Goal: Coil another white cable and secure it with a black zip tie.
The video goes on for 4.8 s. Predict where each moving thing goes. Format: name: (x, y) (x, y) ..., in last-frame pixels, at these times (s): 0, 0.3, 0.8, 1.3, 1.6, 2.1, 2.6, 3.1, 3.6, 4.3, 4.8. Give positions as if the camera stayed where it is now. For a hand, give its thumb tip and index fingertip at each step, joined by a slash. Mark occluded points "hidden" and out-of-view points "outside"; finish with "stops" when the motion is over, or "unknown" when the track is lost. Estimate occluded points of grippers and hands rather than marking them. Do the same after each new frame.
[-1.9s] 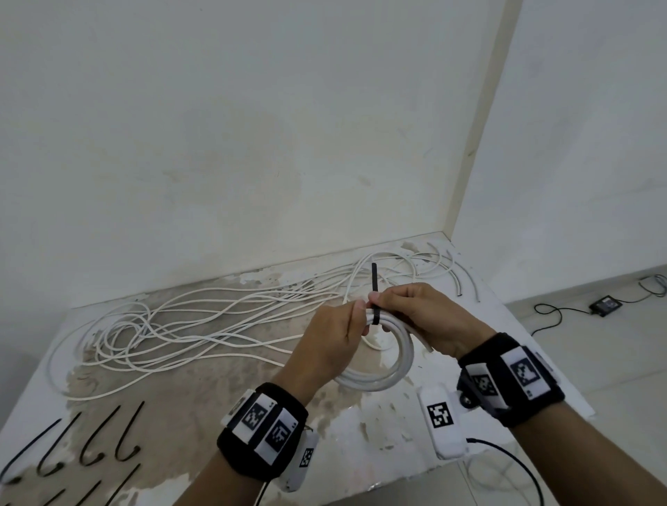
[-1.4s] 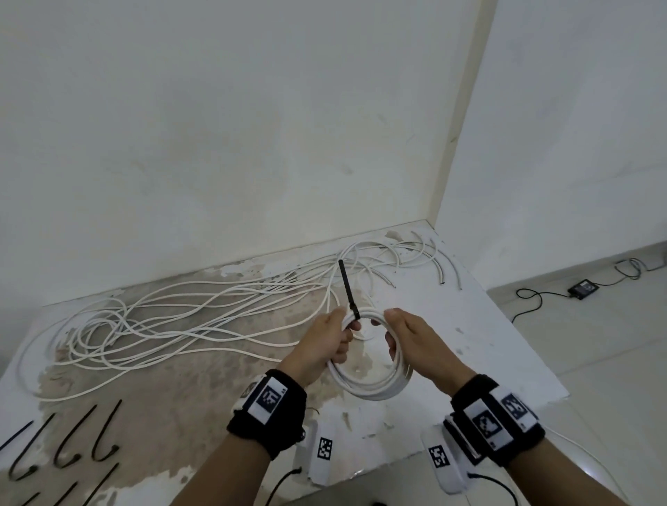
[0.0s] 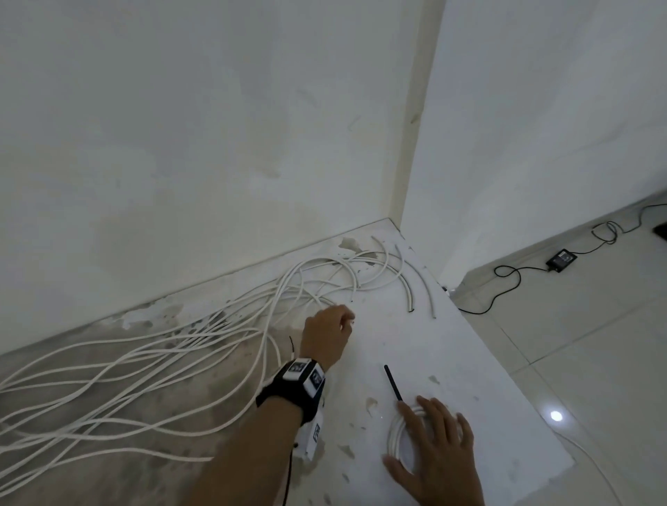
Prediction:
white cable: hidden hidden hidden (309, 271) (191, 314) outside outside outside outside outside outside
left hand: (346, 318)/(353, 314) (340, 303)/(355, 293) (362, 300)/(353, 290) (331, 246)/(323, 263) (216, 215)/(254, 233) outside outside outside outside outside outside
right hand: (383, 476)/(397, 420) (382, 472)/(397, 422) (379, 471)/(395, 421) (379, 467)/(397, 418) (282, 364)/(298, 322) (132, 484)/outside (117, 336)/(104, 371) outside outside outside (19, 394)/outside

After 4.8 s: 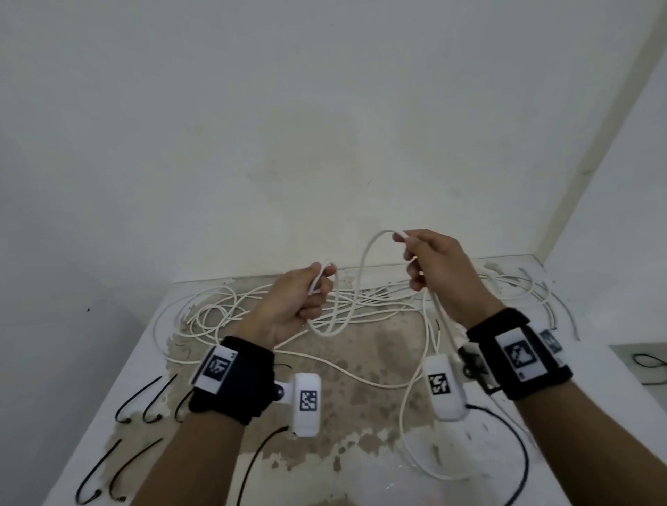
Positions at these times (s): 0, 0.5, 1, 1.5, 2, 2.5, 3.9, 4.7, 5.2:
white cable: (349, 292) (344, 293) (319, 314) (351, 313) (312, 303) (364, 329) (379, 322) (370, 327) (313, 327)
left hand: (319, 263)/(335, 273) (329, 262)/(348, 259) (312, 272)/(313, 287) (343, 278)/(363, 283) (297, 265)/(302, 269) (367, 295)/(380, 306) (353, 289)/(360, 301) (347, 280)/(349, 297) (308, 285)/(307, 304)
right hand: (407, 242)/(392, 244) (354, 318)/(348, 336) (451, 328)/(449, 339) (368, 314)/(355, 318) (404, 399)/(418, 445) (416, 278)/(396, 285) (406, 310)/(394, 307) (400, 319)/(383, 346) (465, 319)/(476, 348)

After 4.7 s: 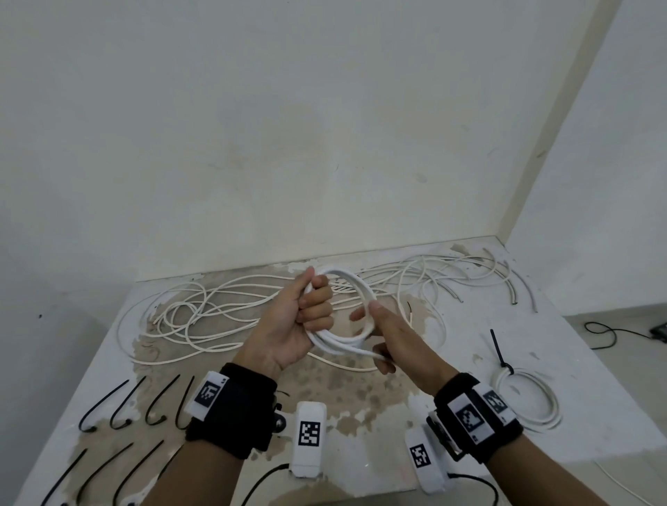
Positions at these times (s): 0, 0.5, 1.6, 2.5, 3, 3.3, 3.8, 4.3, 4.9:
white cable: (340, 311) (284, 316) (309, 321) (319, 293) (330, 290) (346, 316) (362, 330) (359, 337) (357, 351)
left hand: (315, 266)/(317, 283) (276, 274)/(275, 293) (304, 277)/(301, 293) (300, 262)/(308, 267) (308, 260)/(318, 274) (322, 277)/(326, 296) (349, 287)/(350, 306) (342, 283)/(349, 303) (350, 299)/(358, 309)
right hand: (369, 301)/(355, 329) (432, 298)/(443, 325) (385, 380)/(407, 400) (357, 357)/(346, 360) (355, 339)/(336, 342) (383, 330)/(386, 317) (408, 303)/(387, 281) (383, 310)/(369, 293) (377, 304)/(357, 336)

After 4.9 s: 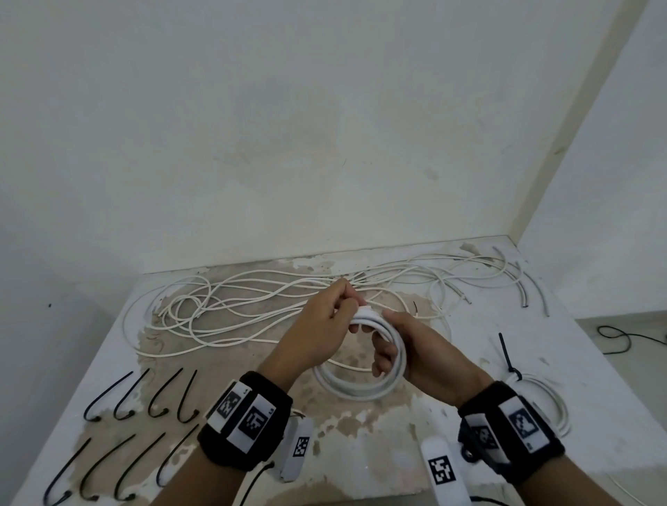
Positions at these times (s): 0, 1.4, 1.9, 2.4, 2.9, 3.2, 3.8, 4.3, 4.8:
white cable: (360, 355) (336, 363) (337, 363) (343, 360) (343, 366) (333, 366) (311, 404) (332, 390) (357, 332)
black zip tie: (174, 451) (174, 451) (174, 451) (174, 451) (174, 451) (174, 451) (174, 451) (201, 413) (331, 361)
left hand: (353, 300)/(361, 311) (339, 303)/(337, 313) (340, 316)/(332, 316) (346, 309)/(346, 313) (332, 307)/(333, 312) (320, 307)/(330, 316) (167, 490)/(160, 484) (197, 420)/(198, 425) (331, 342)/(336, 354)
right hand: (382, 306)/(360, 339) (349, 308)/(332, 351) (349, 305)/(349, 351) (355, 301)/(354, 344) (350, 308)/(345, 356) (335, 315)/(326, 352) (306, 374)/(299, 410) (330, 361)/(318, 395) (360, 322)/(365, 340)

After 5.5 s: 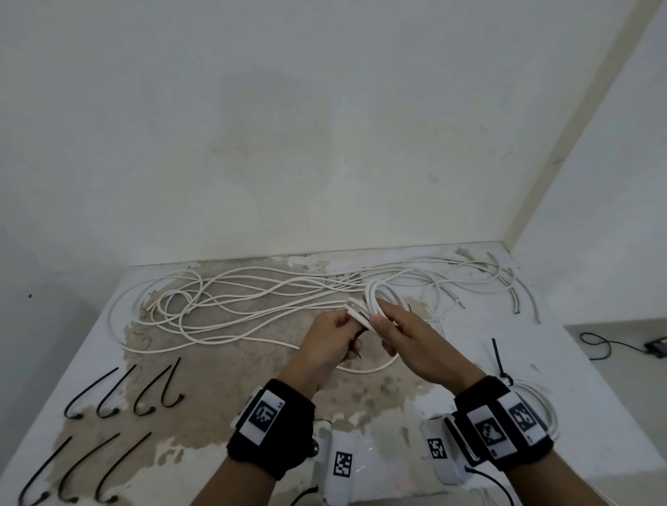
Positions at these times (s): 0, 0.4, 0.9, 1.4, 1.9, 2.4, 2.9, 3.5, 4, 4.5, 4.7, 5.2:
white cable: (375, 306) (376, 301) (362, 308) (353, 304) (346, 311) (349, 322) (344, 325) (329, 322) (329, 321) (329, 321) (333, 319) (338, 321)
black zip tie: (360, 336) (388, 307) (377, 302) (373, 298) (362, 300) (354, 314) (365, 325) (362, 317) (354, 329) (354, 331) (359, 332) (361, 335)
left hand: (366, 316)/(376, 323) (371, 316)/(379, 320) (360, 318)/(367, 324) (363, 310)/(376, 314) (358, 306)/(374, 315) (362, 306)/(371, 315) (353, 311)/(370, 323) (343, 304)/(357, 321) (346, 305)/(361, 327) (347, 309)/(359, 332) (350, 314)/(364, 324) (359, 313)/(369, 317)
right hand: (372, 313)/(356, 315) (370, 313)/(361, 312) (366, 315)/(351, 322) (373, 311)/(346, 308) (359, 318)/(352, 313) (365, 322)/(363, 312) (363, 329)/(357, 315) (365, 320)/(354, 328) (354, 326)/(350, 342) (358, 325)/(354, 336) (365, 323)/(359, 331) (368, 328)/(361, 336)

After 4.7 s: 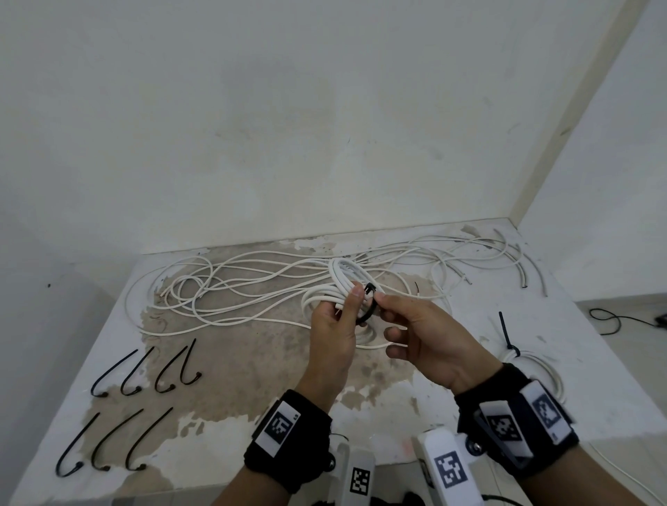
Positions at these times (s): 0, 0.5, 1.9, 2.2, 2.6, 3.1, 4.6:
white cable: (342, 292) (347, 294) (350, 317) (354, 305) (389, 300) (388, 290) (379, 307)
black zip tie: (367, 304) (369, 307) (366, 284) (371, 275) (394, 258) (395, 251) (377, 271)
left hand: (358, 286)/(372, 297) (366, 285)/(377, 290) (362, 269)/(376, 285) (363, 255)/(377, 278) (381, 261)/(378, 274) (377, 246)/(379, 236) (368, 247)/(380, 270)
right hand: (373, 294)/(367, 303) (376, 299)/(369, 308) (374, 283)/(370, 286) (376, 296)/(383, 270) (409, 266)/(403, 278) (401, 265)/(398, 253) (394, 284)/(387, 252)

